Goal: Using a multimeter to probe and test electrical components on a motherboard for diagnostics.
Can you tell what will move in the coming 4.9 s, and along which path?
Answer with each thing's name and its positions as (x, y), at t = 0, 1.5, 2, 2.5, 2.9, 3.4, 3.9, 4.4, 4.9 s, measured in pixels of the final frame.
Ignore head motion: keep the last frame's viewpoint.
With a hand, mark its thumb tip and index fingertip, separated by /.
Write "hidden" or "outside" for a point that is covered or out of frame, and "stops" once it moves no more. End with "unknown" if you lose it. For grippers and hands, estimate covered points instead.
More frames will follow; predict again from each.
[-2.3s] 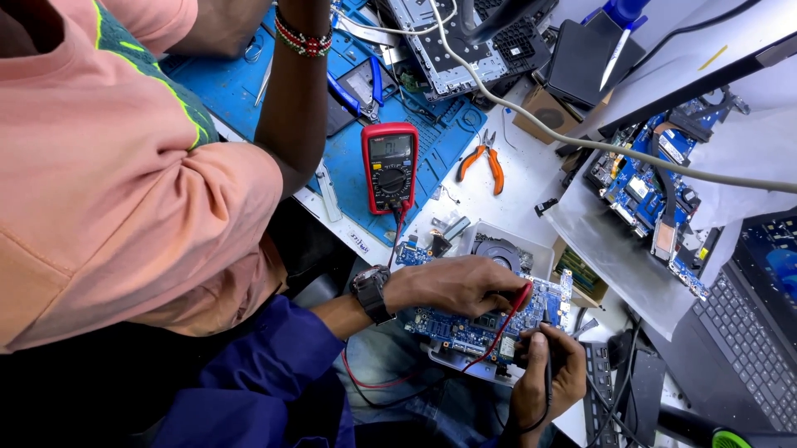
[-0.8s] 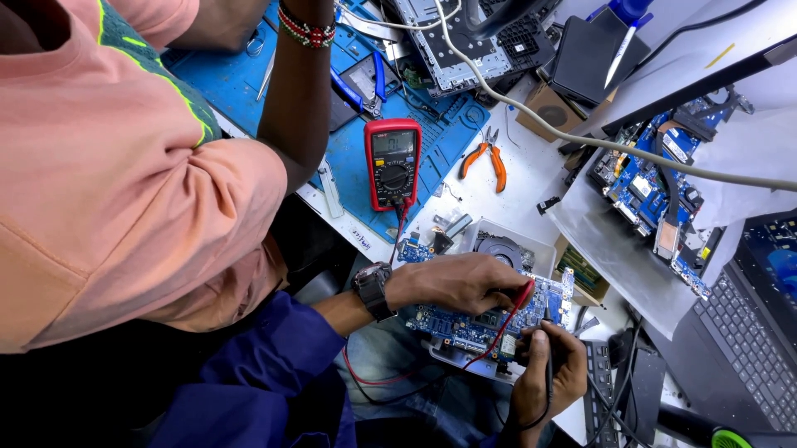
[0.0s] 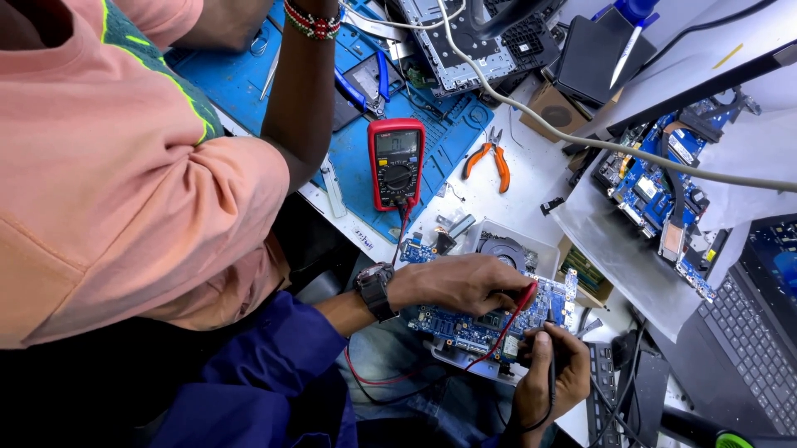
black multimeter probe: (552, 350) (550, 351) (593, 379) (575, 360) (572, 354) stops
left hand: (511, 307)/(509, 304) (510, 308)/(509, 307) (497, 296)/(500, 295) (508, 302)/(522, 307) (503, 295)/(510, 302) (509, 294)/(511, 301) (503, 294)/(513, 301) (494, 292)/(510, 300) (494, 291)/(511, 299)
right hand: (546, 334)/(547, 326) (546, 334)/(547, 328) (584, 374)/(606, 359) (551, 338)/(559, 338) (544, 335)/(550, 333) stops

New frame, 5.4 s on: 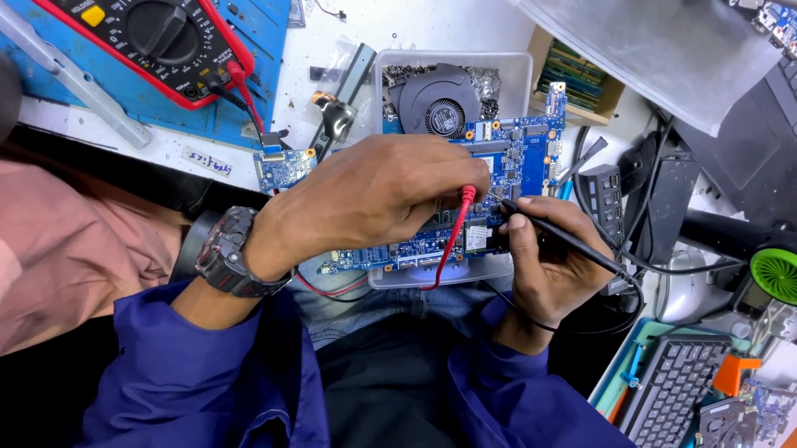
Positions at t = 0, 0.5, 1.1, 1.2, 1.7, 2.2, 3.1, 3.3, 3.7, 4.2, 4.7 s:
black multimeter probe: (562, 234) (559, 233) (560, 232) (560, 232) (561, 233) (563, 232) (561, 232) (561, 232) (557, 249) (549, 238) (544, 236)

